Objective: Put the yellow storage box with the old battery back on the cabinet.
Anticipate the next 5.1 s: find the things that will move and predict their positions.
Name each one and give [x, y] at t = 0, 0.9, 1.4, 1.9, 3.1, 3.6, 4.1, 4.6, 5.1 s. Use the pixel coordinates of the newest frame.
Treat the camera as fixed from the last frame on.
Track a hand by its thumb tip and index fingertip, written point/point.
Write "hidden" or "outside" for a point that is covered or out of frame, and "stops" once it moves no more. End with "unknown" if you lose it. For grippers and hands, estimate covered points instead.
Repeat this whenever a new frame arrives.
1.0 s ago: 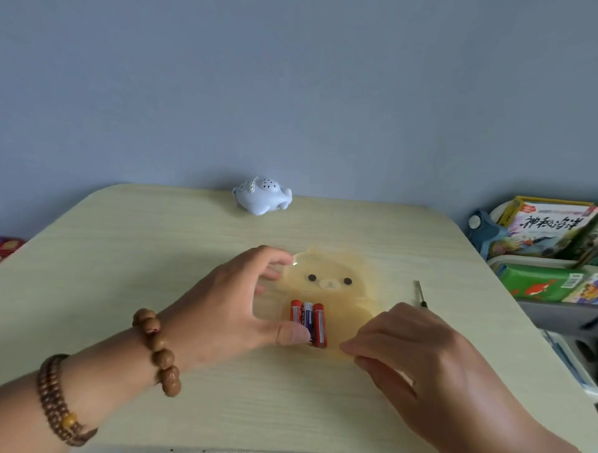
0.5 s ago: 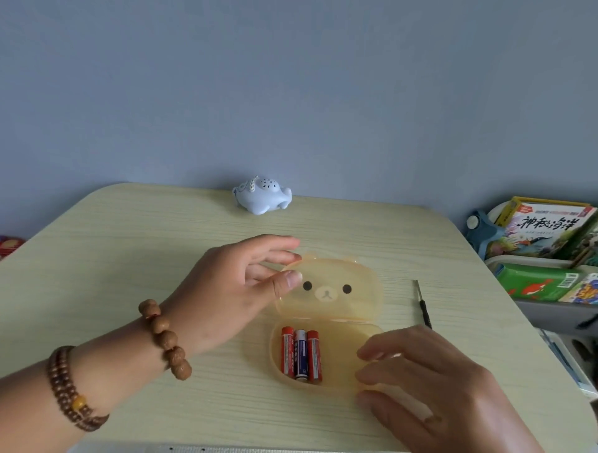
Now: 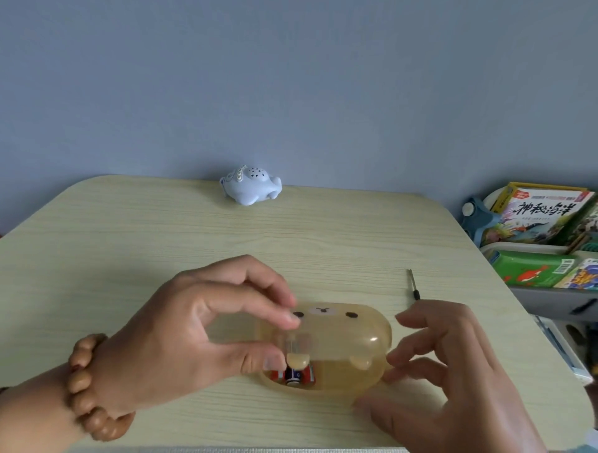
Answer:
yellow bear-face storage box with batteries: [324, 348] [319, 354] [321, 326] [309, 273] hidden hidden hidden hidden hidden
left hand: [289, 355]/[298, 316] [294, 393]/[306, 345] [309, 395]/[320, 278] [281, 292]/[305, 234] unknown
right hand: [356, 421]/[390, 322] [351, 390]/[353, 324] [337, 378]/[337, 306] [332, 299]/[336, 250] unknown

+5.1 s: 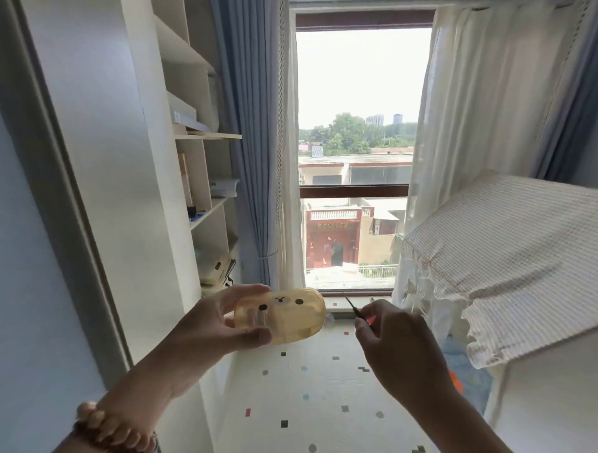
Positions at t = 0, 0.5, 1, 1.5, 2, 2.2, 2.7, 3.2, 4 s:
yellow bear-face storage box with batteries: [279, 317] [297, 231] [320, 194] [313, 185] [296, 181] [284, 178] [244, 185] [224, 192] [216, 198]
small black screwdriver: [357, 313] [340, 233] [348, 199] [336, 190] [315, 186] [300, 183] [256, 183] [229, 189] [219, 196]
left hand: [274, 344]/[272, 290] [291, 240]/[292, 221] [320, 198]/[315, 190] [313, 188]/[310, 181] [298, 181]/[292, 178] [288, 179]/[279, 177] [250, 187]/[238, 184] [227, 192]/[215, 188] [216, 198]/[205, 193]
right hand: [356, 321]/[357, 319] [338, 238]/[341, 238] [347, 201]/[348, 202] [335, 191]/[336, 192] [314, 188]/[315, 188] [299, 185]/[300, 186] [257, 182]/[256, 184] [230, 188]/[230, 191] [220, 196]/[219, 197]

